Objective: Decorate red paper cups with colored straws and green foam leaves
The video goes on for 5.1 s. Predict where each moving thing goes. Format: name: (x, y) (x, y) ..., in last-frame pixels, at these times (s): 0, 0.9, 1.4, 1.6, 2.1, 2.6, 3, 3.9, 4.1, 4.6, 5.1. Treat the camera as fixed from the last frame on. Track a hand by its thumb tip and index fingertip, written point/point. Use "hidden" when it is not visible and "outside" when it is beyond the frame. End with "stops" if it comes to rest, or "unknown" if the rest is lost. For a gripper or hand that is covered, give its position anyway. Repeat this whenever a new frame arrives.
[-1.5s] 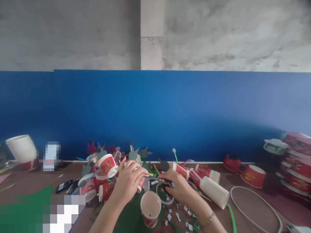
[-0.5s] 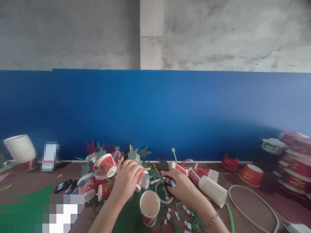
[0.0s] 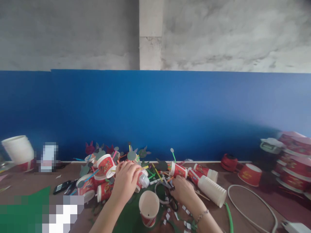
black scissors: (172, 197) hidden hidden hidden hidden (175, 202) stops
joined yellow and pink straws: (144, 168) (132, 164) (145, 170) (154, 173) (159, 180) (162, 186) (164, 179) (164, 176) (162, 184) (155, 186) (154, 183)
left hand: (138, 170)/(141, 170) (134, 162)/(135, 162) (148, 169)/(146, 169) (155, 174)/(154, 176) (163, 182)/(159, 185) (172, 194)/(170, 202) (167, 193)/(162, 198) (152, 194)/(160, 174) (160, 195)/(163, 185) (155, 176)/(155, 185) (158, 178)/(158, 169)
right hand: (174, 191)/(170, 186) (157, 178)/(160, 185) (161, 172)/(156, 175) (157, 174)/(154, 176) (158, 176)/(159, 185) (165, 168)/(165, 178) (166, 166)/(165, 175) (169, 168)/(169, 171) (165, 175)/(163, 173) (152, 196)/(150, 191) (153, 186)/(152, 184)

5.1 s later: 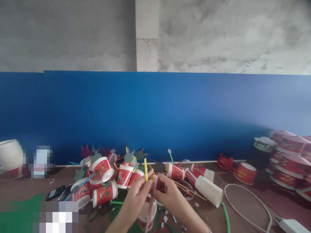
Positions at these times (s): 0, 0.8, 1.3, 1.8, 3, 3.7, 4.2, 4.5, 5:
red paper cup: (147, 214) (147, 214) (147, 214) (149, 194) (149, 206) (151, 194) (151, 194) (153, 197) (150, 206)
joined yellow and pink straws: (151, 185) (141, 176) (150, 182) (157, 189) (160, 186) (159, 188) (159, 189) (157, 184) (157, 194)
left hand: (154, 180)/(155, 171) (144, 171)/(144, 178) (154, 178)/(157, 185) (164, 198)/(161, 208) (158, 198)/(160, 194) (149, 200)/(147, 165) (147, 203)/(149, 167) (160, 202)/(144, 167) (157, 214)/(154, 197)
right hand: (150, 189)/(149, 186) (156, 185)/(155, 189) (165, 168)/(161, 174) (157, 189)/(154, 194) (157, 184)/(157, 187) (155, 187)/(148, 186) (155, 187)/(149, 188) (154, 185)/(153, 189) (152, 196)/(150, 198)

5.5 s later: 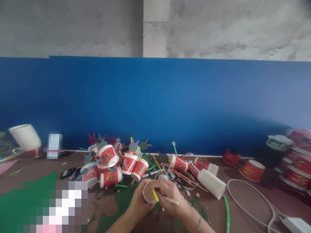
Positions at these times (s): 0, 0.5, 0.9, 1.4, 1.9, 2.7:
red paper cup: (150, 193) (151, 196) (150, 193) (150, 193) (150, 192) (155, 200)
joined yellow and pink straws: (158, 195) (157, 200) (159, 200) (157, 202) (159, 190) hidden
left hand: (156, 199)/(155, 185) (157, 200)/(155, 186) (157, 197)/(153, 184) (155, 197)/(152, 184) (158, 201)/(157, 188) (163, 213)/(162, 195)

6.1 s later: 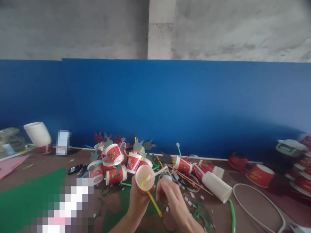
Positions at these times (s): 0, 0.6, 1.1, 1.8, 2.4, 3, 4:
red paper cup: (145, 179) (153, 192) (149, 183) (158, 192) stops
joined yellow and pink straws: (149, 185) (159, 197) (148, 182) (160, 196) (163, 201) (167, 206) (169, 210)
left hand: (153, 186)/(144, 175) (158, 197)/(154, 179) (155, 191)/(146, 175) (164, 204)/(157, 181) (165, 206)/(159, 184) (160, 200)/(159, 186) (160, 200)/(160, 187)
right hand: (161, 185)/(160, 197) (160, 185)/(158, 190) (156, 196)/(155, 200) (168, 169)/(163, 174) (161, 179)/(163, 195) (163, 187)/(162, 198) (166, 189)/(162, 194)

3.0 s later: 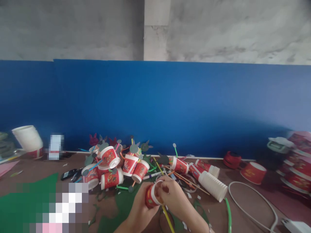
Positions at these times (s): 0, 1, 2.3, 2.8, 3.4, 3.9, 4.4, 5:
red paper cup: (154, 195) (153, 195) (155, 196) (155, 196) (154, 196) (157, 203) (154, 199) (147, 190)
joined yellow and pink straws: (164, 208) (166, 212) (158, 201) (155, 200) (152, 198) (151, 197) (149, 196) (144, 187)
left hand: (157, 203)/(156, 188) (157, 203)/(156, 189) (165, 214)/(159, 188) unknown
right hand: (160, 189)/(159, 200) (163, 191)/(159, 196) (158, 178)/(160, 190) (162, 174)/(161, 180) (161, 191)/(157, 189) (160, 192)/(159, 195) (159, 194)/(155, 194) (159, 183)/(154, 172)

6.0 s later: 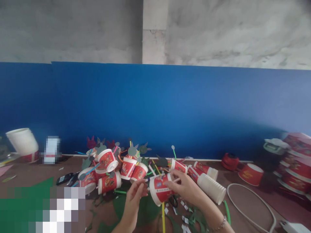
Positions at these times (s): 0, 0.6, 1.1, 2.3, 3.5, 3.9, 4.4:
red paper cup: (161, 188) (157, 190) (157, 187) hidden (154, 185) (153, 187) (155, 206)
joined yellow and pink straws: (163, 203) (160, 201) (160, 199) (141, 186) (153, 184) (151, 182) (155, 187)
left hand: (144, 184)/(145, 182) (150, 191)/(151, 181) (149, 190)/(151, 186) unknown
right hand: (166, 181)/(169, 182) (162, 186)/(163, 182) (163, 184)/(162, 178) (154, 189)/(152, 191) (163, 175)/(165, 180) (162, 174)/(164, 179) (156, 186)/(157, 192)

